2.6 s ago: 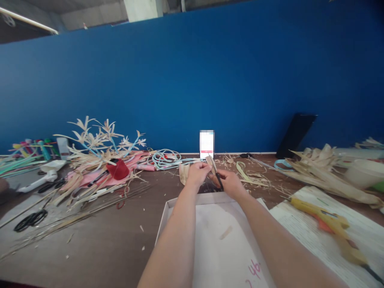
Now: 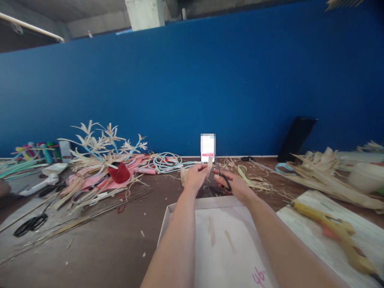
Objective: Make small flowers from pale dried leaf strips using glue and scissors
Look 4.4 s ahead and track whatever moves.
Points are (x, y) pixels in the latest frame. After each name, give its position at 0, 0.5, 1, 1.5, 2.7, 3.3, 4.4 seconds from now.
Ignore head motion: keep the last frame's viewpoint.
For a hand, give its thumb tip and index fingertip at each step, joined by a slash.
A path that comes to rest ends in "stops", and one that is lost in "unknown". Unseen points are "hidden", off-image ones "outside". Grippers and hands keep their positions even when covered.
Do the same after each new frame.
pale dried leaf strip: (209, 165) (212, 166) (208, 166) (204, 166) (200, 160) stops
left hand: (209, 168)/(211, 167) (211, 169)/(213, 169) (204, 168)/(205, 166) (199, 164)/(199, 163) (205, 164)/(204, 165) (209, 165)/(208, 165) (209, 165)/(207, 165)
right hand: (216, 177)/(214, 171) (217, 176)/(214, 172) (216, 178)/(213, 175) (214, 181)/(211, 177) (212, 183)/(209, 176) stops

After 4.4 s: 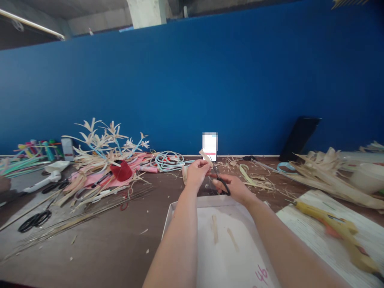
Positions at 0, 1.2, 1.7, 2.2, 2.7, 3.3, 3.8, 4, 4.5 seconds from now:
black-handled scissors: (220, 178) (219, 181) (219, 179) (219, 179) (218, 180) (219, 180) (230, 169) (230, 168) (225, 172)
pale dried leaf strip: (205, 157) (204, 159) (208, 164) (209, 164) (209, 166) (206, 168) (216, 171) (218, 172) (208, 169)
left hand: (211, 164)/(210, 164) (209, 167)/(207, 165) (212, 173)/(211, 171) (207, 163)/(205, 164) (207, 162)/(206, 164) (202, 161)/(202, 163) (216, 169)/(215, 170) (217, 170)/(215, 171) (206, 165)/(206, 166)
right hand: (215, 181)/(210, 175) (213, 185)/(211, 181) (214, 184)/(211, 182) (214, 183)/(211, 179) (213, 185)/(210, 182) (214, 180)/(212, 175) (222, 173)/(220, 166) (222, 173)/(221, 166) (219, 178)/(216, 170)

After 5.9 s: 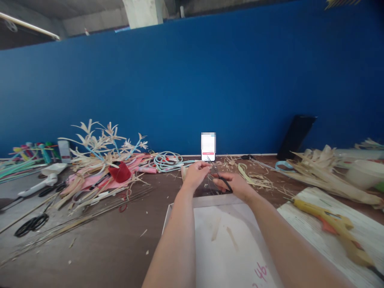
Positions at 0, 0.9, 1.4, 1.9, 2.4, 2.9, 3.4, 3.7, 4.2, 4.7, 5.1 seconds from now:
black-handled scissors: (220, 177) (227, 170) (232, 166) (236, 166) (220, 178) (220, 177) (231, 166) (235, 165) (227, 172) (231, 167) (227, 168)
pale dried leaf strip: (209, 166) (211, 166) (219, 171) (216, 170) (209, 166) (209, 168) (218, 170) (214, 170) (202, 163) (211, 168) (215, 168)
narrow cut leaf piece: hidden hidden hidden hidden hidden hidden hidden (222, 170) (216, 190) (220, 220) (220, 220)
left hand: (208, 168)/(211, 166) (212, 167)/(211, 168) (219, 173)/(217, 174) (216, 172)/(215, 174) (209, 164)/(209, 166) (210, 165)/(211, 166) (217, 170)/(215, 172) (217, 171)/(216, 174) (204, 165)/(201, 161) (208, 163)/(207, 164) (216, 166)/(214, 167)
right hand: (215, 181)/(212, 176) (219, 173)/(218, 169) (223, 167)/(223, 162) (226, 168)/(227, 163) (214, 181)/(212, 172) (214, 181)/(212, 176) (222, 169)/(222, 162) (226, 168)/(226, 160) (221, 180)/(216, 173) (222, 170)/(221, 163) (219, 173)/(219, 165)

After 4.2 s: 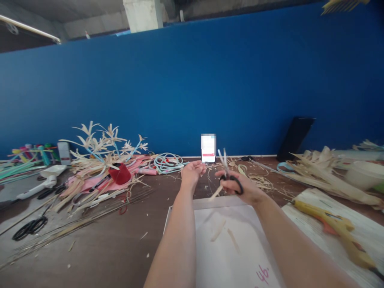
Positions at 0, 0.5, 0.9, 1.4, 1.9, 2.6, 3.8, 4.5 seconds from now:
black-handled scissors: (228, 174) (231, 168) (228, 170) (218, 175) (220, 173) (221, 171) (221, 171) (225, 171)
pale dried leaf strip: (203, 165) (212, 169) (215, 170) (205, 162) (210, 163) (210, 162) (212, 162) (207, 159)
narrow cut leaf piece: (217, 192) (222, 222) stops
left hand: (205, 166)/(202, 162) (208, 165)/(207, 165) (217, 168)/(215, 169) (207, 161)/(206, 161) stops
right hand: (222, 181)/(217, 174) (222, 172)/(222, 164) (220, 174)/(219, 167) (214, 178)/(212, 172) (216, 176)/(213, 171) (218, 173)/(215, 171) (216, 174)/(214, 172) (219, 172)/(217, 170)

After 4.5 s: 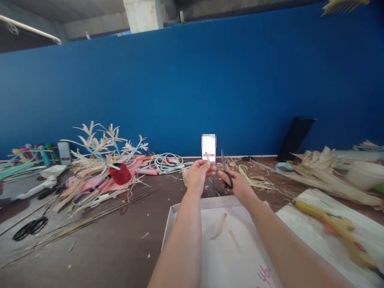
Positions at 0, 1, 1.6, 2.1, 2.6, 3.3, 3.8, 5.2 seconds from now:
black-handled scissors: (226, 171) (221, 175) (234, 167) (238, 166) (238, 166) (237, 166) (218, 175) (217, 178)
pale dried leaf strip: (208, 159) (211, 165) (216, 167) (222, 173) (221, 174) (223, 174) (206, 159) (207, 160)
left hand: (211, 162)/(209, 162) (211, 164)/(214, 165) (217, 167)/(217, 171) (217, 175)/(218, 178) (216, 175)/(216, 174) (220, 182)/(219, 181) (212, 166)/(210, 166) (211, 167)/(210, 168)
right hand: (220, 173)/(217, 170) (218, 176)/(214, 173) (225, 170)/(225, 162) (229, 168)/(229, 161) (229, 169)/(229, 162) (227, 168)/(229, 162) (215, 179)/(211, 176) (212, 182)/(208, 178)

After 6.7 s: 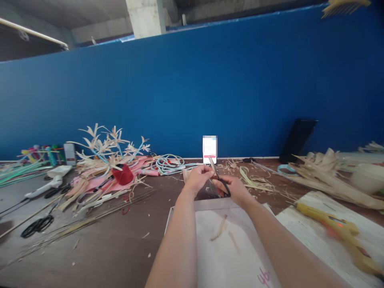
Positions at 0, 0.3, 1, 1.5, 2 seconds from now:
black-handled scissors: (218, 177) (218, 176) (234, 169) stops
pale dried leaf strip: (211, 162) (211, 163) (218, 172) (224, 177) (224, 175)
left hand: (214, 172)/(212, 173) (215, 172)/(213, 174) (221, 178)/(218, 179) (224, 184)/(222, 182) (224, 181)/(222, 182)
right hand: (215, 180)/(212, 184) (214, 181)/(214, 185) (224, 172)/(224, 164) (227, 171)/(227, 165) (225, 174)/(226, 166)

